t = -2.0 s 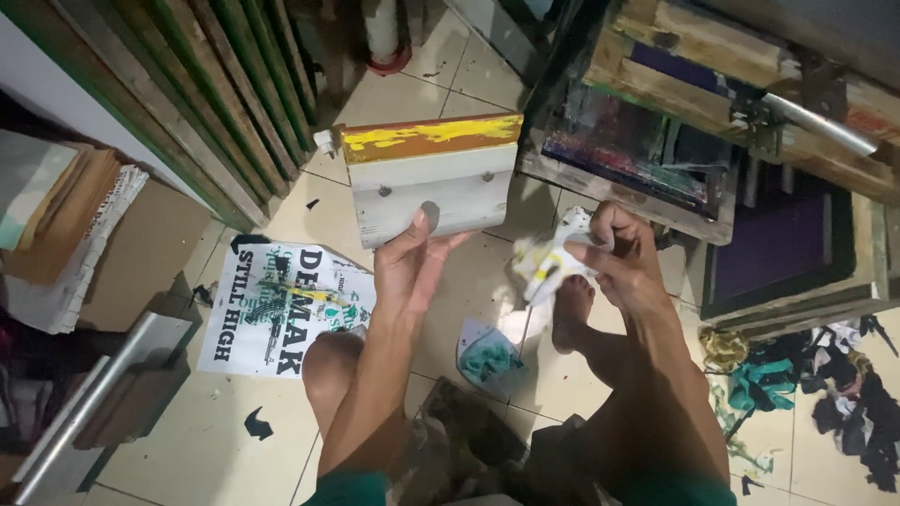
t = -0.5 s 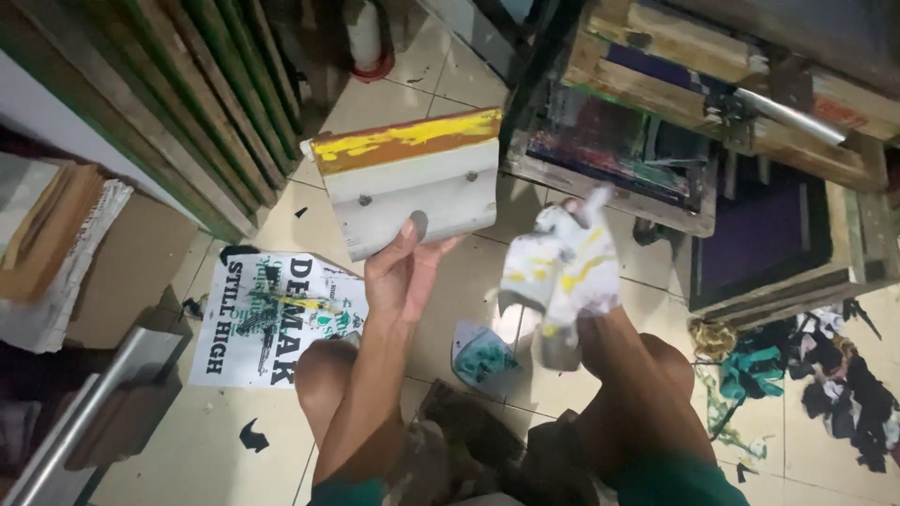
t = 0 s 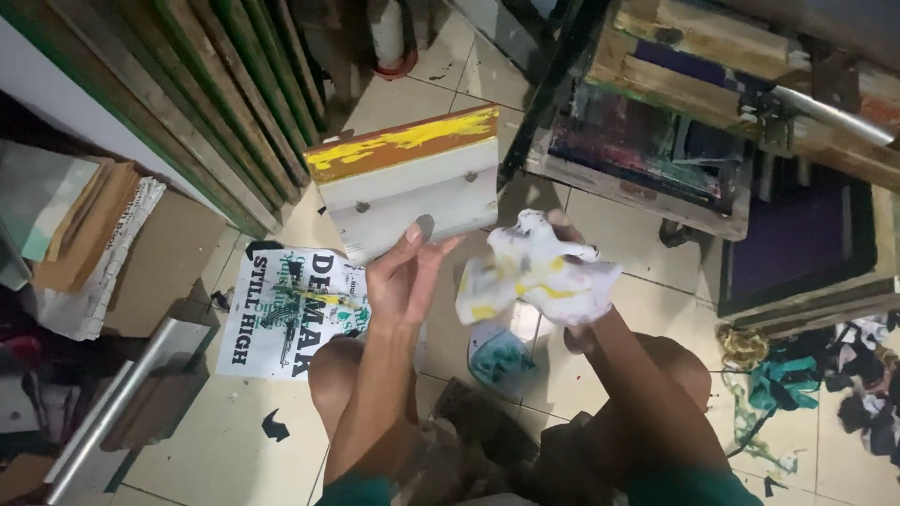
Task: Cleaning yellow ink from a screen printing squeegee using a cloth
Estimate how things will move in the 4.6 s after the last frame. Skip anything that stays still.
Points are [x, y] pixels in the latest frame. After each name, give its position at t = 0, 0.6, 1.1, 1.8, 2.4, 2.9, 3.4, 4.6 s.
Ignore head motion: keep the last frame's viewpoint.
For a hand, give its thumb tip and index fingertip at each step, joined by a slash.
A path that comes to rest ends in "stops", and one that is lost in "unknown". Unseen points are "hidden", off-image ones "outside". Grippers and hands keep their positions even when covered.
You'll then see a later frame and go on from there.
metal squeegee with yellow-inked blade: [408, 181] [400, 182] [391, 181] [397, 165] [457, 177] [477, 185] [440, 173] [510, 224]
white cloth with yellow stains: [534, 274] [541, 259] [563, 228] [530, 242] [558, 224] [581, 219] [529, 260] [540, 239]
left hand: [422, 237]/[415, 217] [416, 229]/[408, 197] [403, 228]/[391, 195] [376, 214]/[415, 175] [431, 231]/[455, 192] [456, 247]/[461, 200] [452, 232]/[422, 184] [508, 253]/[493, 209]
right hand: [562, 228]/[548, 218] [546, 220]/[518, 221] [603, 219]/[590, 185] [544, 226]/[553, 192] [563, 249]/[584, 165] [593, 233]/[619, 179] [576, 218]/[569, 212] [549, 228]/[543, 211]

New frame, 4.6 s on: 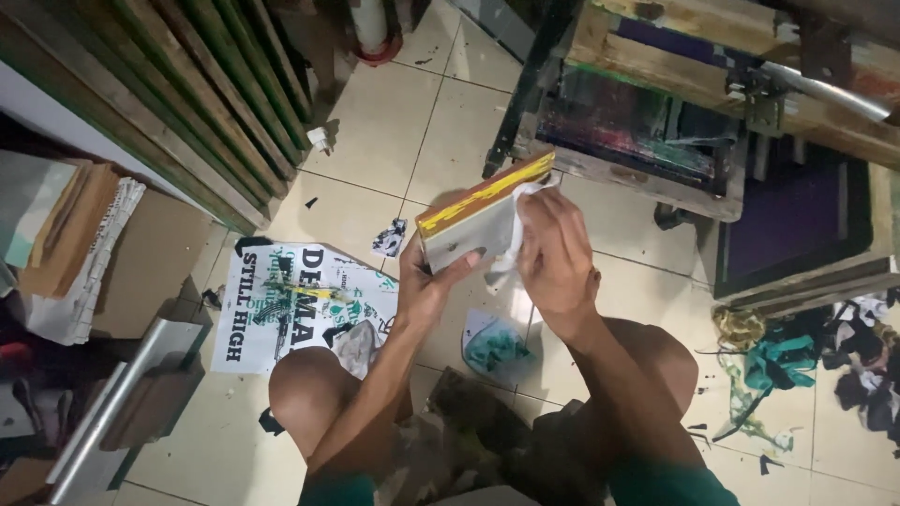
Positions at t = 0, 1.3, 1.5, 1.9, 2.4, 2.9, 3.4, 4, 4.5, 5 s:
metal squeegee with yellow-inked blade: [482, 218] [483, 215] [488, 220] [485, 215] [486, 214] [492, 207] [495, 204] [483, 211] stops
white cloth with yellow stains: [515, 232] [492, 240] [502, 239] [492, 240] [493, 239] [476, 234] [467, 234] [494, 226] stops
left hand: [481, 248]/[464, 202] [480, 249]/[464, 236] [481, 252]/[468, 235] [483, 249]/[467, 234] [485, 247]/[471, 234] [482, 242]/[473, 233] [476, 241]/[463, 232] stops
right hand: [523, 220]/[518, 202] [517, 227]/[520, 208] [520, 233]/[512, 213] [492, 234]/[500, 210] [490, 234]/[499, 212] [492, 246]/[485, 222] [468, 252]/[461, 223] [499, 231]/[496, 207] [500, 225]/[504, 197] [475, 238]/[500, 197]

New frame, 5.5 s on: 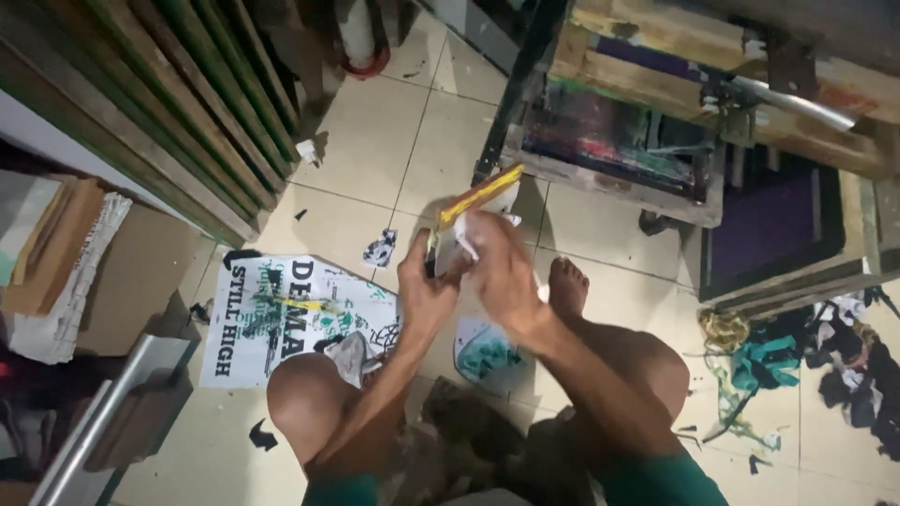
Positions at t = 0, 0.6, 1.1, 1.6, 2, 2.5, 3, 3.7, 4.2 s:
metal squeegee with yellow-inked blade: [475, 211] [472, 222] [473, 221] [465, 220] [466, 218] [441, 212] [446, 218] [459, 223] [463, 219]
white cloth with yellow stains: [465, 239] [500, 219] [503, 225] [507, 208] [510, 204] [518, 212] [535, 237] [520, 240] [505, 245]
left hand: [464, 252]/[454, 241] [462, 256]/[451, 243] [458, 260]/[450, 250] [458, 251]/[442, 241] [459, 253]/[444, 234] [437, 248]/[418, 220] [439, 257]/[418, 226] [448, 255]/[433, 251] [452, 256]/[439, 252]
right hand: [458, 250]/[463, 218] [506, 233]/[519, 183] [518, 213]/[524, 175] [519, 201]/[520, 179] [521, 196]/[514, 181] [554, 181]/[542, 181] [550, 193]/[546, 183] [525, 197]/[516, 182] [520, 199]/[511, 189]

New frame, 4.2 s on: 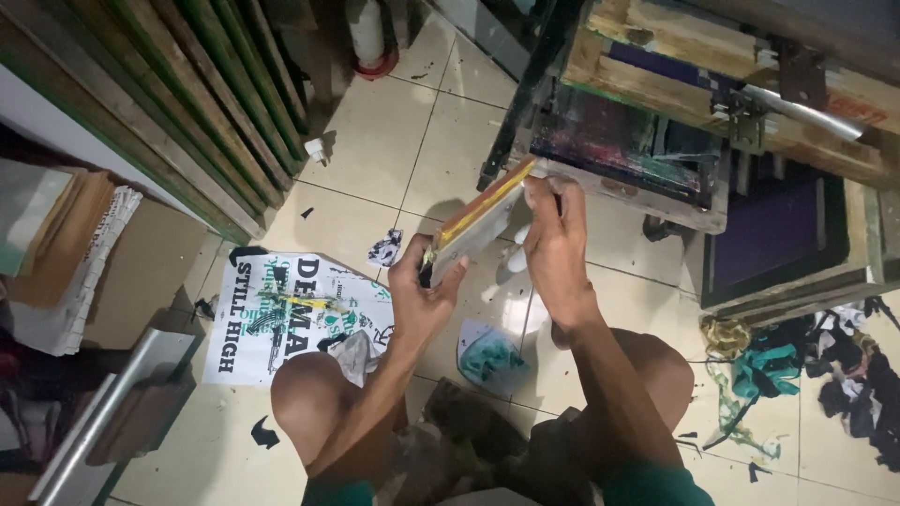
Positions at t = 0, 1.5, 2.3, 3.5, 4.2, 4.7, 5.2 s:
metal squeegee with yellow-inked blade: [478, 219] [477, 222] [480, 222] [487, 218] [482, 213] [482, 216] [440, 202]
white cloth with yellow stains: [519, 246] [506, 254] [491, 268] [503, 256] [499, 271] [501, 269] [529, 221]
left hand: [466, 255]/[454, 251] [462, 263]/[456, 257] [467, 260]/[462, 251] [475, 257]/[467, 255] [472, 252]/[465, 240] [469, 250]/[459, 243] [438, 238]/[417, 206]
right hand: [535, 200]/[526, 190] [523, 213]/[508, 195] [510, 222]/[493, 209] [513, 214]/[512, 187] [511, 201]/[504, 198] [514, 215]/[508, 186] [540, 184]/[534, 186]

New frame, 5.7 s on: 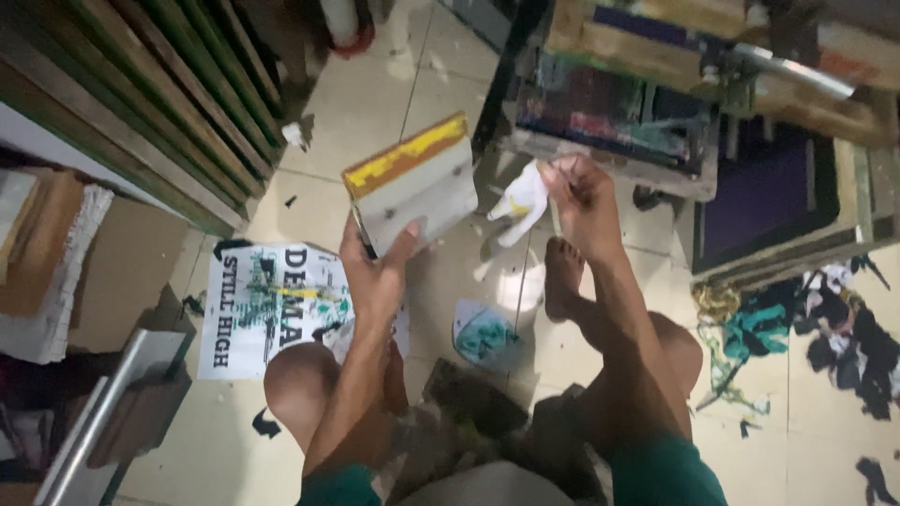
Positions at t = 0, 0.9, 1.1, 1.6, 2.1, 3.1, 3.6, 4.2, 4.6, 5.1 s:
metal squeegee with yellow-inked blade: [413, 187] [383, 181] [390, 182] [404, 180] [421, 182] [303, 162] [291, 145] [275, 139] [278, 140] [264, 139]
white cloth with yellow stains: [519, 204] [518, 193] [514, 214] [502, 215] [491, 214] [398, 235] [392, 229] [396, 196] [399, 169] [414, 165]
left hand: [412, 223]/[383, 199] [394, 206]/[339, 203] [401, 206]/[345, 200] [413, 215]/[358, 197] [459, 231]/[419, 210] [361, 221]/[288, 187] [340, 208]/[278, 173] [285, 174]/[259, 163] [269, 170]/[258, 164] [250, 165]/[242, 156]
right hand: [546, 167]/[547, 181] [551, 175]/[558, 134] [570, 177]/[580, 116] [547, 210]/[553, 120] [536, 206]/[547, 122] [432, 267]/[429, 234] [416, 226]/[430, 240] [415, 164]/[416, 185] [421, 133]/[412, 161] [434, 120]/[422, 130]

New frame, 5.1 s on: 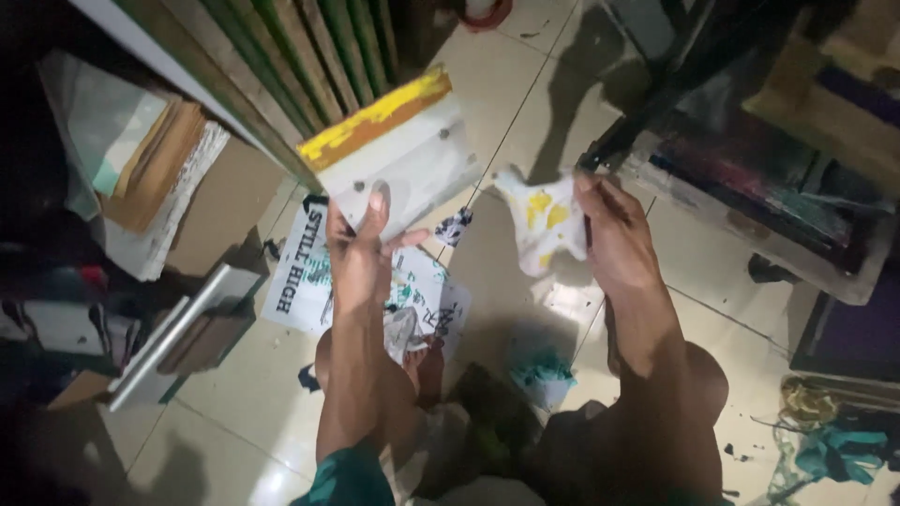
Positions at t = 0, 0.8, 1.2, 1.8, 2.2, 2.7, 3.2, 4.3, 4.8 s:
metal squeegee with yellow-inked blade: [394, 156] [377, 198] [358, 191] [342, 189] [359, 186] [383, 188] [392, 182] [466, 187] [494, 206]
white cloth with yellow stains: [543, 218] [534, 243] [516, 252] [506, 264] [523, 268] [548, 273] [563, 266] [568, 268] [581, 290]
left hand: [375, 188]/[365, 164] [358, 229]/[342, 197] [341, 221]/[333, 196] [330, 220]/[304, 188] [355, 221]/[332, 192] [380, 219]/[343, 182] [387, 216]/[354, 179] [448, 214]/[435, 186] [477, 236]/[461, 197]
right hand: [584, 177]/[564, 182] [579, 200]/[563, 185] [543, 220]/[546, 203] [524, 258]/[523, 229] [519, 303]/[513, 249] [544, 284]/[546, 246] [567, 272]/[563, 247] [590, 266]/[596, 259] [609, 299]/[615, 299]

